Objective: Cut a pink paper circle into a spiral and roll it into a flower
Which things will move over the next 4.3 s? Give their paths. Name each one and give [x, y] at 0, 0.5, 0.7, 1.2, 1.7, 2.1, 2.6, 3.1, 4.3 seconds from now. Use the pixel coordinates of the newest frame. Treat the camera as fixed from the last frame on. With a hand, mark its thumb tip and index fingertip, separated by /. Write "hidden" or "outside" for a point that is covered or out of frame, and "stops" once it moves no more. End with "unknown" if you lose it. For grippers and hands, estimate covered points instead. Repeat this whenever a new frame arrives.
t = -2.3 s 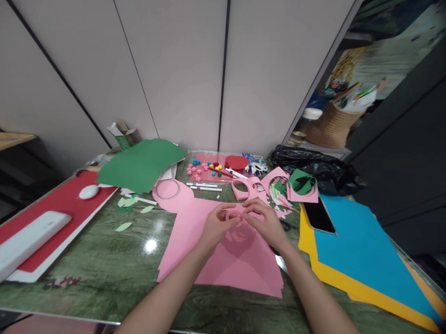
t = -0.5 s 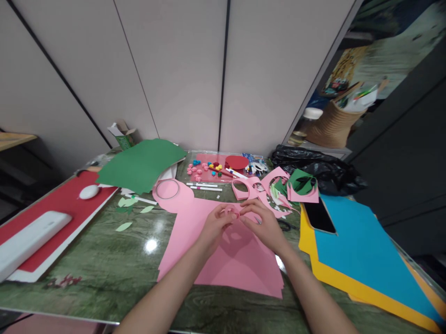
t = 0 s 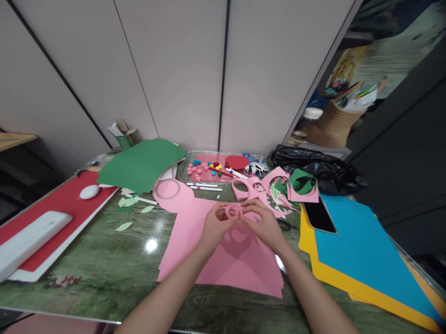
pink paper spiral: [236, 212] [238, 214] [237, 213] [237, 212] [240, 214] [239, 214] [238, 214] [239, 219] [242, 219]
right hand: [242, 215]/[239, 216] [242, 216]/[241, 217] [241, 217]/[241, 217] [244, 212]/[243, 217] [245, 215]/[243, 216] [244, 215]/[239, 216] [241, 221]/[233, 216] [240, 222]/[232, 220] [240, 225]/[232, 224]

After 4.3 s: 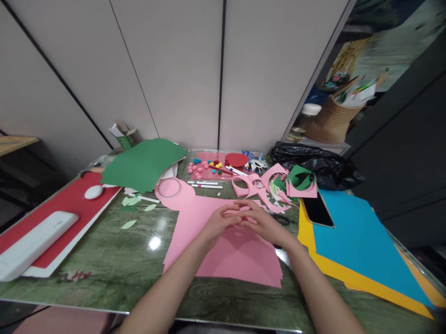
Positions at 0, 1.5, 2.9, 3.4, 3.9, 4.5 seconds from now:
right hand: [240, 221]/[232, 220] [240, 222]/[233, 218] [241, 221]/[242, 221] [241, 225]/[236, 221] [240, 223]/[239, 222] [239, 221]/[237, 215]

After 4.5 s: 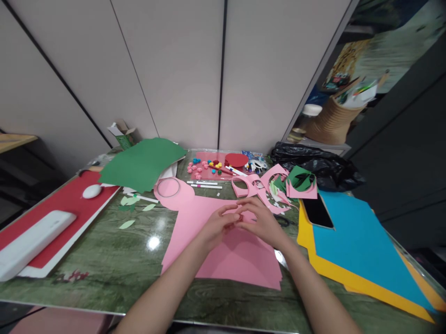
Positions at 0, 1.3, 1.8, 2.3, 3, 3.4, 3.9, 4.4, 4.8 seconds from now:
right hand: [238, 223]/[236, 216] [242, 210]/[238, 204] unknown

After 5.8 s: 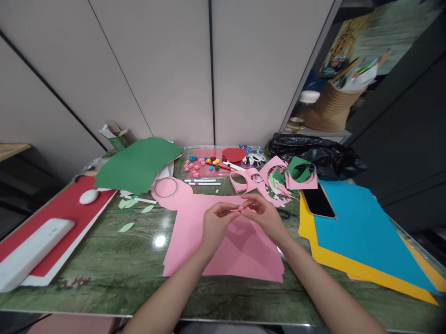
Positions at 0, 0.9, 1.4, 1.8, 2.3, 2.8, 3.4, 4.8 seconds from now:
right hand: [242, 210]/[242, 198] [245, 215]/[238, 201] [242, 211]/[243, 197] [244, 215]/[235, 201] [245, 213]/[235, 203] [245, 213]/[239, 205] stops

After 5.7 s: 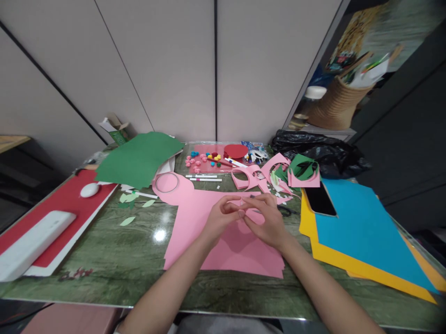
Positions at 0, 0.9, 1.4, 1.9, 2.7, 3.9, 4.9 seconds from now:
left hand: [245, 213]/[241, 199] [243, 210]/[239, 196] [238, 212]/[246, 207] [241, 212]/[243, 207] [240, 209]/[243, 203] [240, 209]/[246, 210] [239, 210]/[242, 198]
right hand: [246, 212]/[241, 198] [248, 207]/[250, 189] [248, 208]/[247, 190] [246, 208]/[245, 192] [245, 208]/[244, 191] [245, 209]/[242, 194] [244, 207]/[240, 190]

